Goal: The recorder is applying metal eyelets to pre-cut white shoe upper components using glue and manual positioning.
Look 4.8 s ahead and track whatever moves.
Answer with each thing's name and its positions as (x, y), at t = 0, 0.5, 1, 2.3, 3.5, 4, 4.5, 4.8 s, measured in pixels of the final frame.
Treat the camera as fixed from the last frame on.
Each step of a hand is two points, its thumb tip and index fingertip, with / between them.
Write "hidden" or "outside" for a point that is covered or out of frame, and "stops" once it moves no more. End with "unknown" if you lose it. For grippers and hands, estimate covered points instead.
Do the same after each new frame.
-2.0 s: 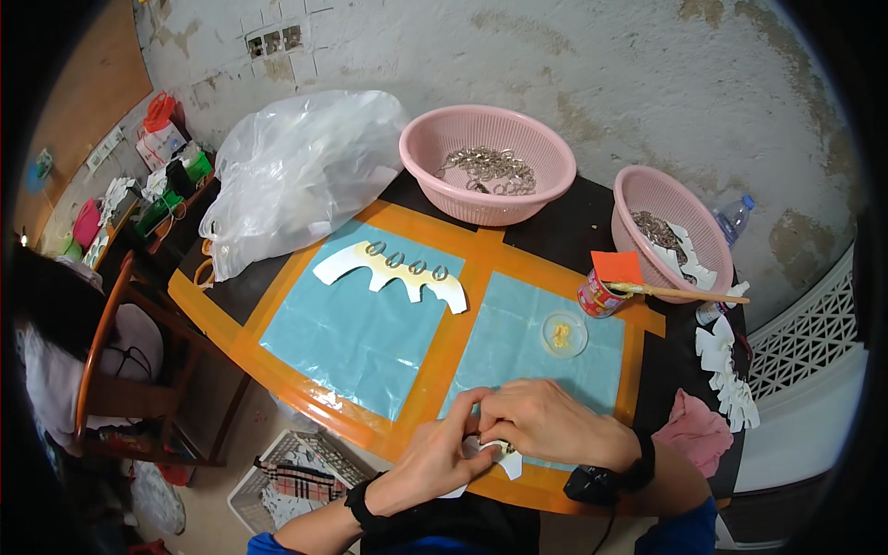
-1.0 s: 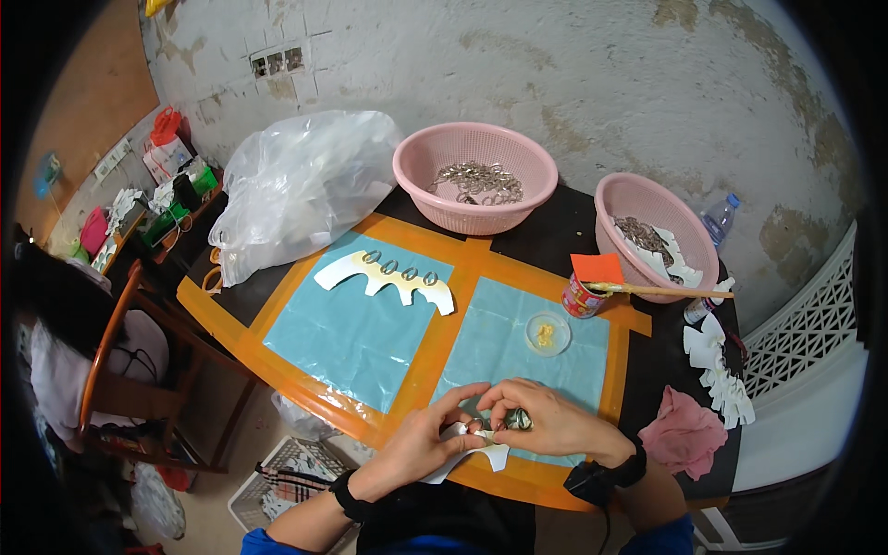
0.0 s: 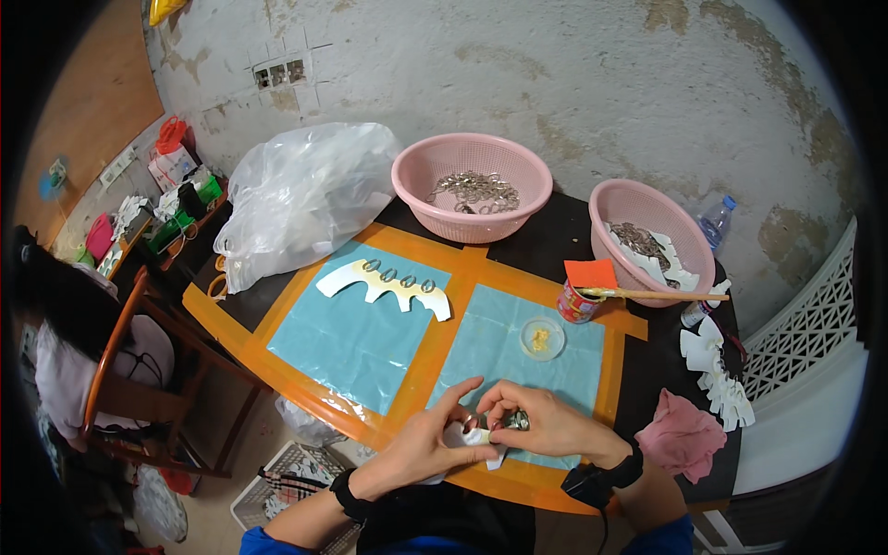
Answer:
white shoe upper piece with metal eyelets: (486, 440) (503, 425) (511, 405) (505, 405) stops
left hand: (489, 445)/(481, 382) (488, 438)/(488, 378) (439, 400)/(422, 389) (494, 409)/(493, 400) (498, 409)/(481, 382) (495, 410)/(481, 380) (497, 408)/(471, 379) (499, 409)/(468, 378)
right hand: (492, 437)/(485, 412) (494, 414)/(484, 403) (510, 391)/(504, 383) (511, 392)/(509, 386) (508, 397)/(506, 390) (508, 398)/(504, 391) (510, 399)/(501, 385) (512, 402)/(510, 389)

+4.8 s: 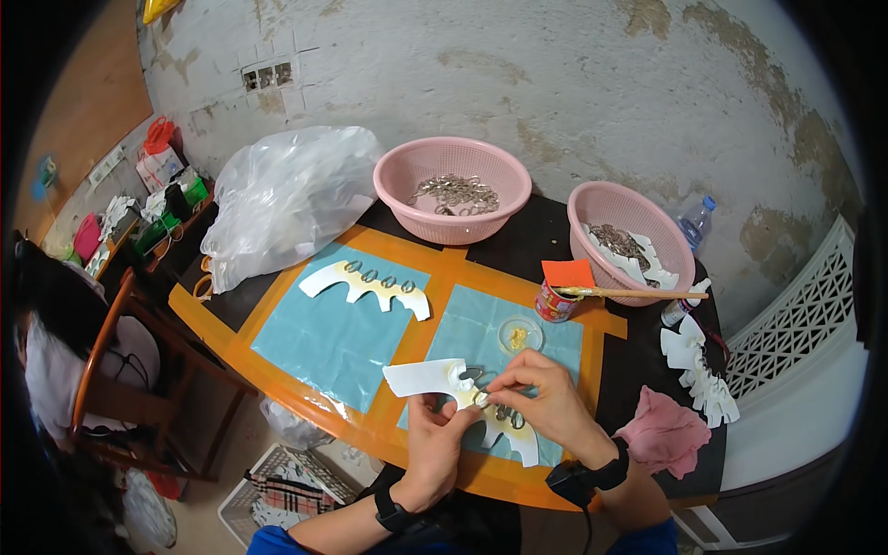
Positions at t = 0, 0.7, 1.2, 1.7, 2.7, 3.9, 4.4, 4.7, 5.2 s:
white shoe upper piece with metal eyelets: (480, 407) (481, 444) (485, 441) (480, 441) (491, 437) (497, 438) stops
left hand: (478, 406)/(447, 376) (471, 488)/(414, 400) (472, 444)/(477, 385) (480, 443)/(488, 389) (478, 442)/(488, 418) (460, 463)/(487, 445) (461, 470)/(482, 454) (466, 477)/(480, 457) (466, 484)/(484, 453)
right hand: (491, 400)/(489, 387) (482, 440)/(485, 435) (486, 429)/(491, 425) (493, 441)/(493, 435) (496, 463)/(493, 450) (501, 478)/(489, 456) (515, 466)/(496, 449) (504, 447)/(503, 431) (505, 450)/(502, 438)

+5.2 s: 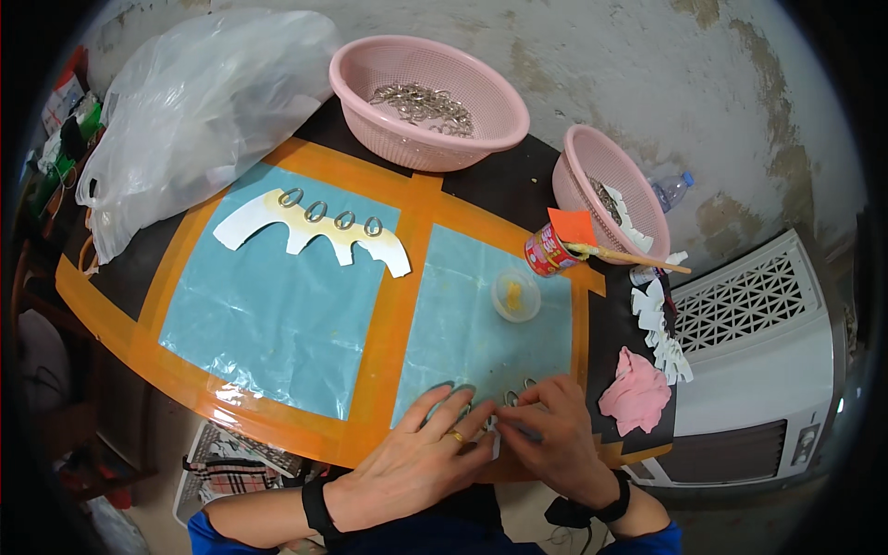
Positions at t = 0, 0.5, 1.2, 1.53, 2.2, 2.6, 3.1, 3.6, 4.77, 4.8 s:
left hand: (471, 471)/(490, 437) (471, 468)/(489, 438) (468, 467)/(485, 439) (471, 468)/(487, 438) (466, 464)/(478, 441) (468, 469)/(474, 449) (452, 469)/(476, 442) (443, 492)/(481, 469) (460, 429)/(466, 419) (459, 431)/(467, 421)
right hand: (505, 426)/(505, 416) (506, 418)/(513, 412) (498, 413)/(507, 408) (495, 412)/(503, 408) (495, 404)/(511, 385) (523, 411)/(521, 403) (512, 434)/(510, 417) (497, 437)/(493, 428) stops

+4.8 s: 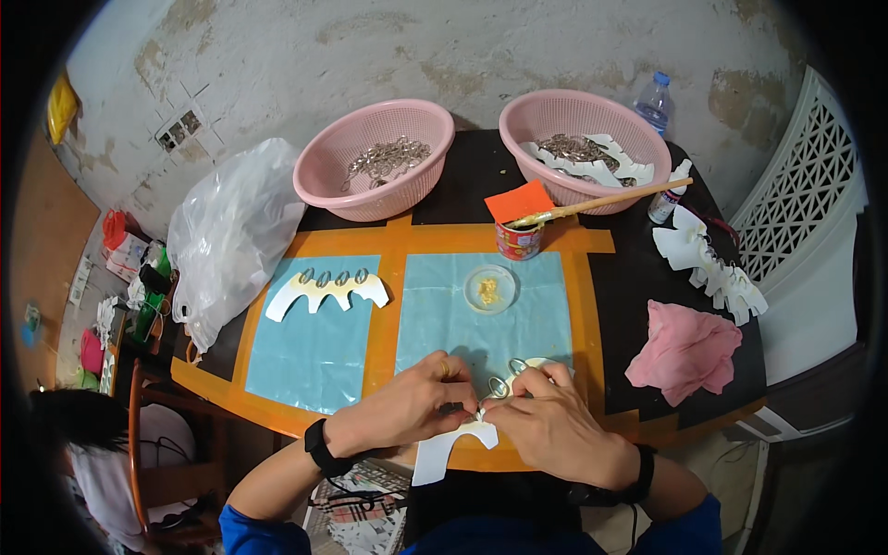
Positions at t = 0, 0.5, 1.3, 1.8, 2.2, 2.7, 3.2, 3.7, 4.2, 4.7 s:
left hand: (465, 423)/(471, 413) (475, 420)/(485, 401) (479, 417)/(500, 397) (467, 425)/(486, 391) (464, 423)/(499, 387) (479, 416)/(498, 384) (469, 430)/(494, 399) (463, 422)/(480, 400) (454, 423)/(472, 408) (462, 419)/(475, 400)
right hand: (507, 430)/(491, 413) (508, 440)/(481, 426) (511, 441)/(479, 426) (503, 444)/(490, 427) (504, 445)/(496, 430) (500, 443)/(493, 428) (502, 446)/(497, 430) (508, 438)/(494, 421) (512, 441)/(485, 418) (508, 438)/(485, 418)

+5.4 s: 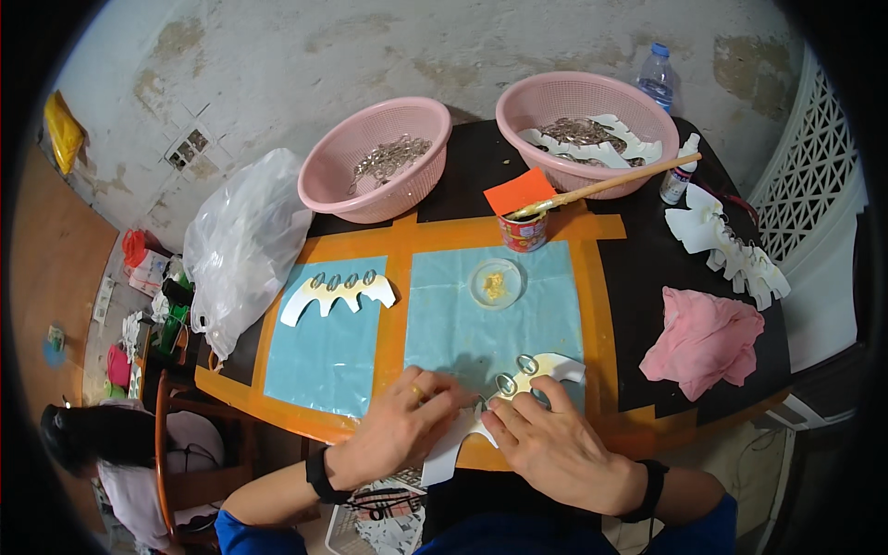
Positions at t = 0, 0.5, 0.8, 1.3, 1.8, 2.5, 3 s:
left hand: (449, 422)/(473, 403) (463, 417)/(482, 406) (458, 422)/(471, 410) (453, 440)/(470, 426) (456, 449)/(468, 424) (455, 449)/(469, 421) (464, 450)/(469, 419)

